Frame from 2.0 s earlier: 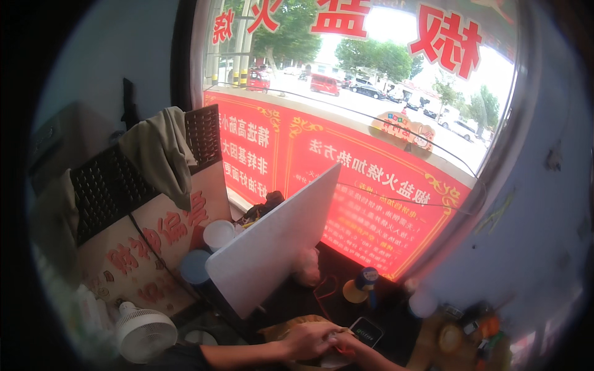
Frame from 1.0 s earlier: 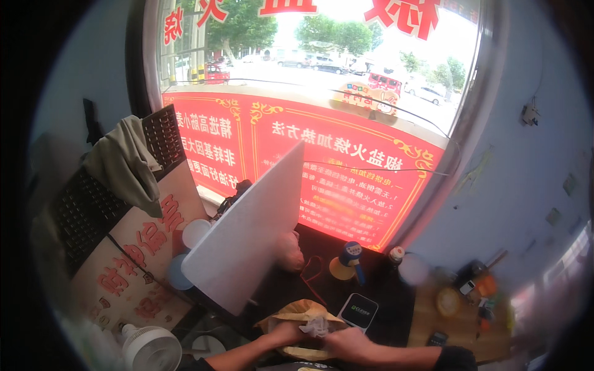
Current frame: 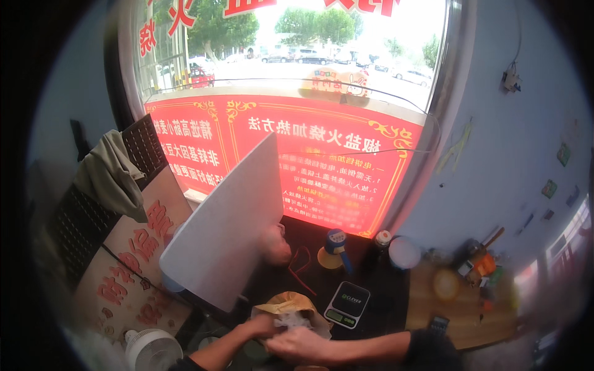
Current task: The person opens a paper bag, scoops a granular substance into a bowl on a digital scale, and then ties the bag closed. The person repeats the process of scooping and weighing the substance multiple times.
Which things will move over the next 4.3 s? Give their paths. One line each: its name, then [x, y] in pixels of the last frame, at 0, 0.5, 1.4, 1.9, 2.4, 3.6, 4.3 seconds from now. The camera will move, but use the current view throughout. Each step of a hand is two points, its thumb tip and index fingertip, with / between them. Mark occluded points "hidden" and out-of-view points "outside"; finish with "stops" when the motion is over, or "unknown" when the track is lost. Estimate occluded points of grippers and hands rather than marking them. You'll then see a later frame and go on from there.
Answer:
red string: hidden [368, 246] [387, 281] stops
left hand: [287, 329]/[288, 320] [285, 328]/[286, 321] [304, 328]/[285, 309] [286, 316]/[283, 311] [270, 287]/[266, 285] [217, 315]/[216, 317] [180, 298]/[183, 299]
right hand: [279, 345]/[282, 341] [426, 207]/[424, 214] [356, 303]/[357, 293] [318, 307]/[316, 301] [299, 341]/[294, 334] [315, 341]/[303, 321] [370, 309]/[371, 310]

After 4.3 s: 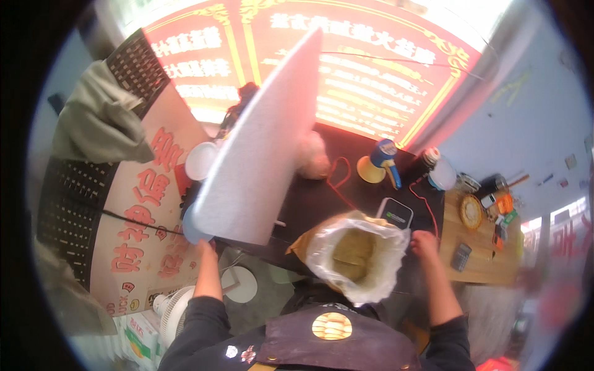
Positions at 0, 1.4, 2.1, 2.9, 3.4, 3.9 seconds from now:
blue plastic bowl: [196, 224] [301, 330] [371, 281] [383, 224] [377, 249] [347, 315]
digital kitchen scale: [394, 219] [397, 220] [397, 227] [405, 231] stops
left hand: [200, 236]/[203, 235] [304, 347]/[301, 344] [353, 299]/[351, 294] [372, 242]/[370, 237] [367, 268]/[365, 261] [340, 332]/[339, 327]
right hand: [414, 231]/[414, 232] [376, 246]/[368, 237] [405, 239]/[407, 231] [427, 245]/[428, 240] [440, 248]/[440, 244] [409, 239]/[413, 233]

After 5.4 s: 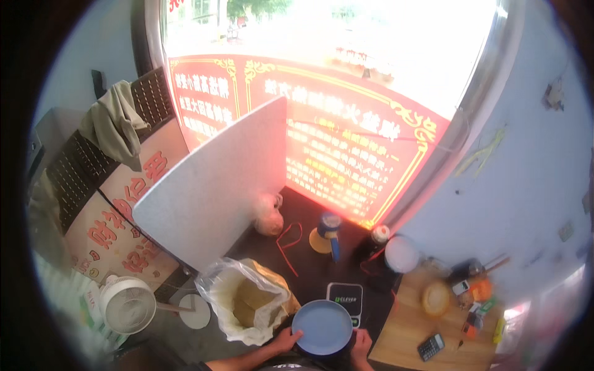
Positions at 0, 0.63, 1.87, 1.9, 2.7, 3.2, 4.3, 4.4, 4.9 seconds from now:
brown paper bag with plastic liner: [248, 301] [248, 301] [248, 301] [248, 301] [248, 301] [248, 301] [248, 301] [248, 301] [263, 298]
blue plastic bowl: [322, 327] [358, 307] [347, 298] stops
left hand: [302, 332]/[302, 334] [303, 331]/[306, 329] [245, 370]/[244, 368] [246, 370]/[245, 369] outside/[245, 370] outside/[246, 370] [221, 335]/[216, 330] [221, 330]/[213, 319] [227, 335]/[229, 331]
right hand: [355, 332]/[353, 328] [371, 322]/[370, 319] [361, 307]/[357, 309] [363, 306]/[359, 308] [356, 322]/[358, 322] [354, 320]/[358, 323] [311, 342]/[309, 341] [286, 328]/[276, 325] [263, 314]/[270, 302]

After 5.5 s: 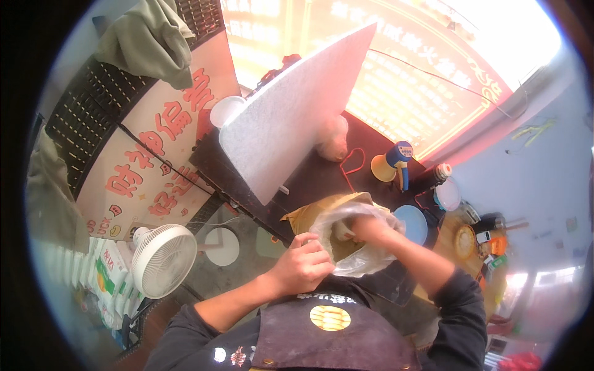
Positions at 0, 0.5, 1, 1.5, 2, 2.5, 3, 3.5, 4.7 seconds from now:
brown paper bag with plastic liner: [342, 232] [347, 230] [345, 233] [344, 229] [344, 228] [342, 228] [340, 230] [340, 233] [357, 237]
left hand: [328, 268]/[328, 270] [362, 268]/[348, 243] [348, 275]/[325, 253] [328, 277]/[335, 261] [334, 279]/[339, 264] [302, 245]/[301, 240] [303, 234]/[328, 227] [303, 231]/[327, 225] [343, 276]/[342, 253]
right hand: [354, 233]/[352, 226] [349, 224]/[348, 219] [353, 229]/[351, 228] [347, 223]/[342, 219] [346, 223]/[344, 208] [345, 214]/[340, 211] [343, 235]/[339, 219] [331, 257]/[330, 237] [362, 227]/[349, 223]

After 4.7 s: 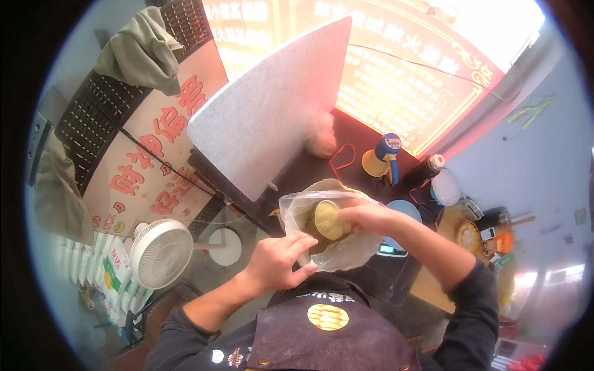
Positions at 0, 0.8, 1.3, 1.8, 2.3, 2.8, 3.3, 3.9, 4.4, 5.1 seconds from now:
white paper cup: [330, 219] [428, 219] [406, 217] [409, 220] [418, 213] [431, 215] [325, 215] hidden hidden [320, 228]
left hand: [315, 267]/[313, 243] [314, 270]/[313, 256] [309, 270]/[306, 259] [309, 275]/[311, 268] [313, 278]/[313, 270] [310, 280]/[313, 267] [314, 279]/[325, 271] [324, 282]/[329, 274] [328, 276]/[329, 269] [325, 275]/[323, 271]
right hand: [338, 219]/[329, 215] [433, 219]/[423, 213] [405, 225]/[416, 209] [409, 231]/[413, 217] [415, 223]/[424, 209] [422, 226]/[441, 210] [343, 232]/[331, 210] [327, 221]/[323, 212] [320, 239]/[318, 229] [322, 231]/[313, 212]

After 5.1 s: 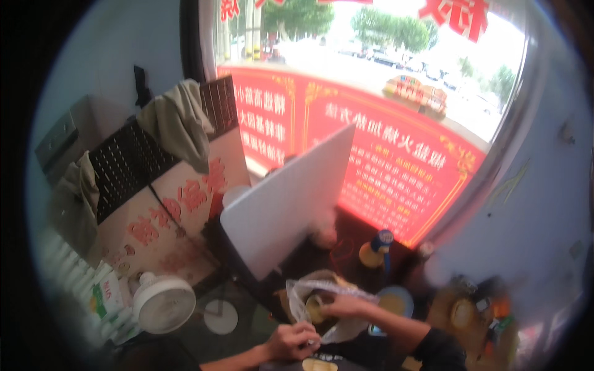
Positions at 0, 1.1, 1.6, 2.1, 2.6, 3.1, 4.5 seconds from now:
white paper cup: [317, 308] [321, 303] [322, 302] [334, 308] [411, 297] [407, 300] [412, 299]
right hand: [319, 310]/[312, 294] [327, 305]/[324, 298] [328, 303]/[324, 298] [343, 309]/[332, 302] [415, 299]/[405, 294] [404, 306]/[415, 297] [405, 308]/[419, 293]

